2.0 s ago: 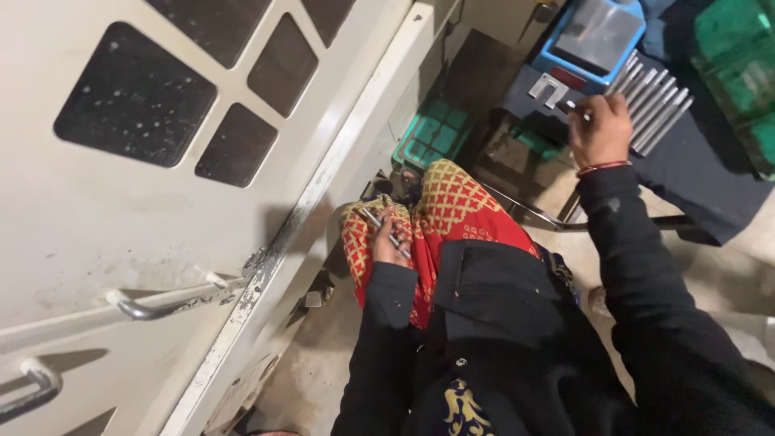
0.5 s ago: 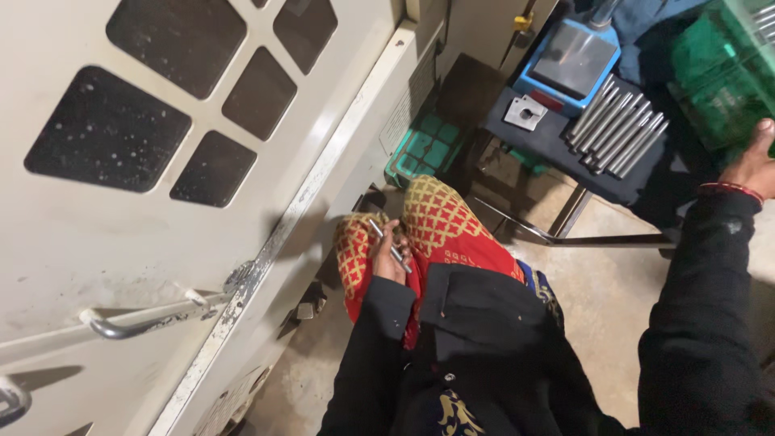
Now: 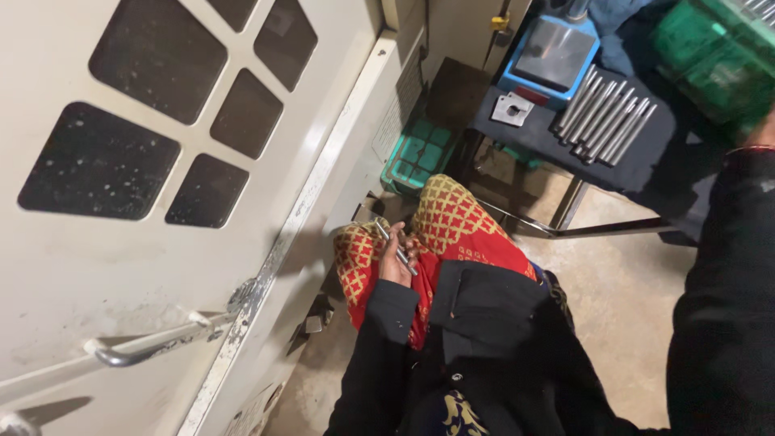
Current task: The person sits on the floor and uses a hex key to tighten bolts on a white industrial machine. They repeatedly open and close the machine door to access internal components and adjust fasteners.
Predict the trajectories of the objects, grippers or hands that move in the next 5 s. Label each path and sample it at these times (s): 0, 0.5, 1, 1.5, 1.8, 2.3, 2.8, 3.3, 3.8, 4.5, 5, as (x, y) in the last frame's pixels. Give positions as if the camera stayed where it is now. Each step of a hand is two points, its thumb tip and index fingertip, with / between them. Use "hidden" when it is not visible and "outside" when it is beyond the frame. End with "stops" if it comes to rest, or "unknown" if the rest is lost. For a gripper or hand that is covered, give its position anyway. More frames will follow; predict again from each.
steel rod: (396, 248) (378, 252) (373, 260) (371, 261) (371, 262) (363, 267) (367, 263) (365, 261) (364, 260) (364, 260) (405, 229)
green plastic crate: (734, 79) (768, 105) stops
cardboard box of steel rods: hidden hidden hidden hidden hidden hidden hidden outside outside outside (774, 232)
left hand: (390, 232)/(399, 223) (370, 234)/(376, 225) (370, 242)/(374, 231) (369, 245)/(371, 235) (369, 246)/(371, 236) (360, 250)/(362, 242) (365, 244)/(368, 234) (363, 239)/(367, 230) (365, 239)/(369, 230) (366, 241)/(368, 233) (405, 221)/(415, 212)

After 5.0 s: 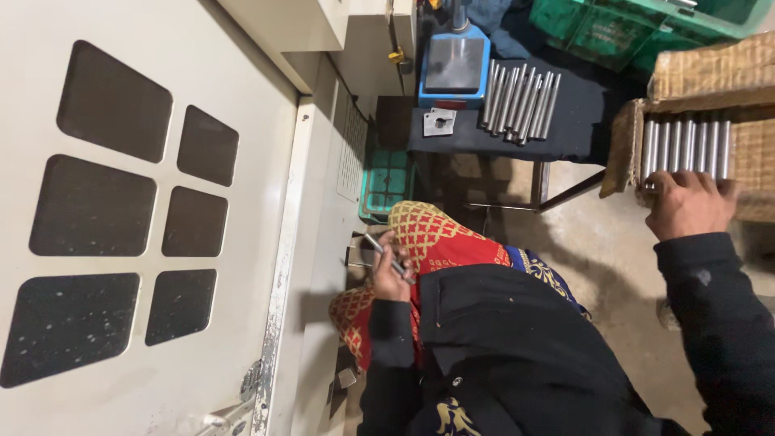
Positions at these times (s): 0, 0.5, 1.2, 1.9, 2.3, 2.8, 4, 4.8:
steel rod: (387, 256) (374, 287) (383, 295) stops
steel rod: hidden hidden hidden hidden (498, 82) (427, 217) (387, 289) (385, 289)
cardboard box of steel rods: (702, 133) (691, 145) hidden hidden hidden hidden hidden hidden
left hand: (385, 248)/(391, 237) (367, 274)/(372, 262) (368, 284)/(374, 271) (370, 288)/(371, 275) (365, 290)/(365, 276) (371, 280)/(374, 263) (365, 275)/(368, 265) (363, 277)/(365, 265)
right hand: (665, 189)/(663, 178) (544, 117)/(538, 75) (414, 263)/(406, 256) (465, 131)/(479, 124) (491, 100)/(505, 89) (444, 237)/(430, 230) (420, 284)/(414, 275) (427, 261)/(420, 255)

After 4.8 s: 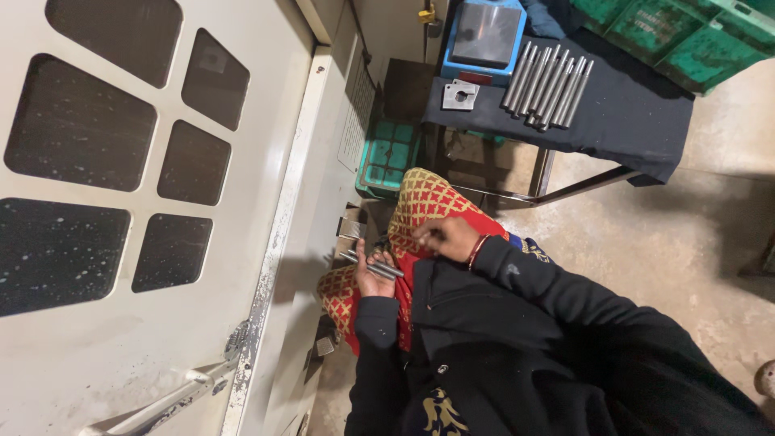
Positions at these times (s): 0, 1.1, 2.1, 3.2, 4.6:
steel rod: (368, 266) (497, 130) (489, 169) (496, 171) (447, 256)
steel rod: (377, 263) (505, 126) hidden hidden hidden
bunch of steel rods: (547, 86) (542, 81) (538, 89) (521, 118) (565, 152)
left hand: (355, 248)/(358, 236) (496, 139)/(490, 113) (499, 148)/(494, 162) (513, 132)/(531, 141) (461, 234)/(480, 213)
right hand: (425, 239)/(417, 233) (511, 94)/(549, 55) (496, 124)/(533, 70) (499, 131)/(537, 98) (581, 127)/(565, 128)

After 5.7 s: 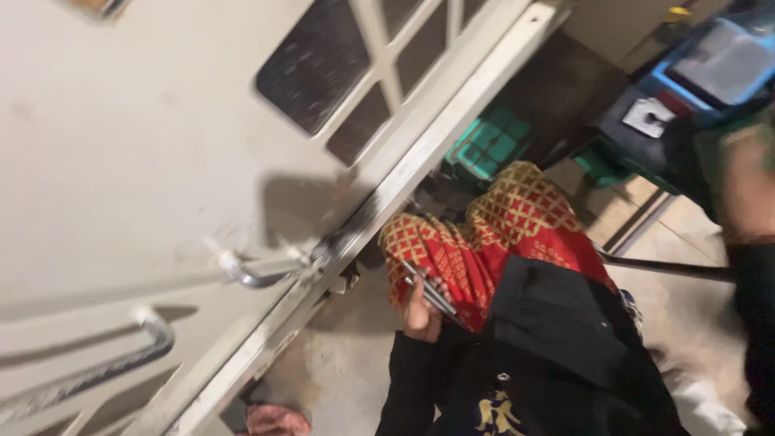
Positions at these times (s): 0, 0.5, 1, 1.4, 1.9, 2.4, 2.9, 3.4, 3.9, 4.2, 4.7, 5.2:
steel rod: (429, 294) (421, 272) (448, 257) (430, 248) (423, 293) (399, 290) (283, 396) (178, 381) (89, 370) (94, 374) (60, 422) outside
steel rod: (432, 288) (425, 266) (450, 246) (426, 235) (430, 277) (422, 252) (378, 204) (290, 227) (267, 244) (261, 250) (262, 253) (261, 246)
white windowed sliding machine door: (85, 381) (85, 381) (85, 381) (85, 381) (85, 381) (85, 381) (85, 381) outside outside outside outside outside
white windowed sliding machine door: (279, 115) (279, 115) (279, 115) (279, 115) (279, 115) (279, 115) (279, 115) (285, 101) (285, 94) (294, 95) (293, 97) (284, 114)
left hand: (413, 275)/(426, 268) (406, 266)/(425, 247) (318, 298)/(309, 289) (316, 290)/(297, 279) (426, 300)/(411, 280) (414, 294)/(398, 267) (278, 356)/(294, 334) (154, 304)/(81, 291) (89, 349)/(140, 263) (84, 365)/(142, 275) (42, 398)/(100, 316) (23, 413)/(35, 359)
right hand: (654, 170)/(695, 125) (437, 296)/(421, 283) (461, 271)/(453, 261) (443, 259)/(437, 247) (434, 283)/(418, 280) (427, 265)/(418, 266) (391, 222)/(368, 213) (268, 255)/(276, 245) (260, 278)/(258, 266) (257, 279)/(250, 269) stops

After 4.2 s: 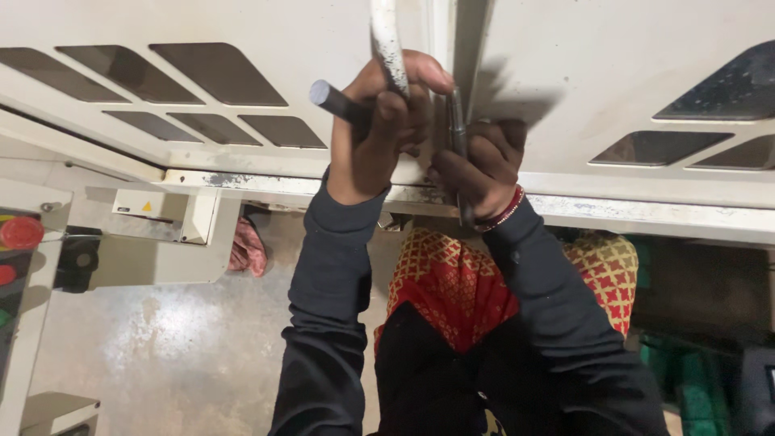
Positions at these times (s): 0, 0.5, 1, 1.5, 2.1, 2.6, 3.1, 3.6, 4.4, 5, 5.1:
steel rod: (361, 115) (311, 118) (289, 136) (279, 137) (281, 137) stops
white windowed sliding machine door: (206, 85) (187, 89) (167, 101) (176, 106) (173, 103) (171, 105) (172, 106) (172, 106) (177, 108) stops
white windowed sliding machine door: (636, 91) (630, 91) (611, 94) (607, 99) (609, 96) (607, 96) (606, 97) stops
left hand: (383, 106)/(438, 91) (335, 95)/(383, 84) (303, 89)/(323, 64) (289, 91)/(299, 58) (290, 93)/(299, 57) stops

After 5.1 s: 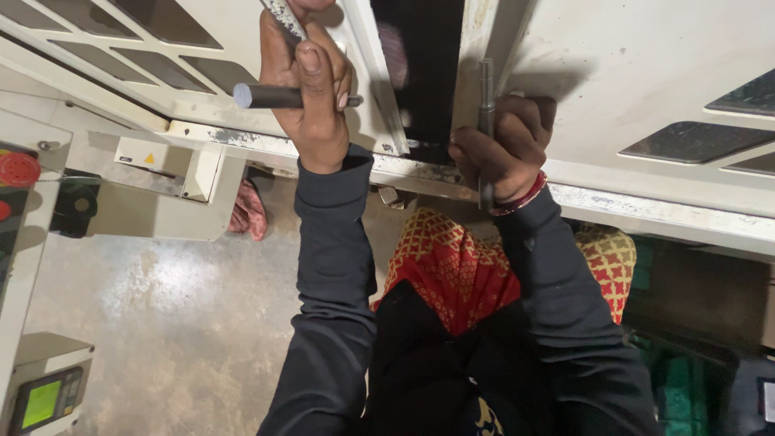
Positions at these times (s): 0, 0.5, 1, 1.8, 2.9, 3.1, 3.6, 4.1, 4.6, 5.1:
white windowed sliding machine door: (651, 90) (654, 85) (652, 84) (654, 83) (654, 81) (655, 82) (656, 80) (655, 80) (659, 78) (660, 73)
left hand: (307, 49)/(319, 9) (308, 49)/(321, 6) (308, 51)/(319, 4) (312, 48)/(324, 8) (311, 46)/(323, 5) (312, 47)/(324, 4) (314, 44)/(327, 5) (317, 44)/(330, 6) (316, 42)/(334, 5) (318, 41)/(337, 4)
right hand: (445, 144)/(457, 136) (447, 142)/(459, 136) (444, 144)/(458, 136) (448, 143)/(460, 135) (448, 141)/(460, 134) (448, 143)/(460, 134) (449, 142)/(461, 135) (451, 141)/(463, 134) (453, 135)/(464, 132) (457, 131)/(465, 126)

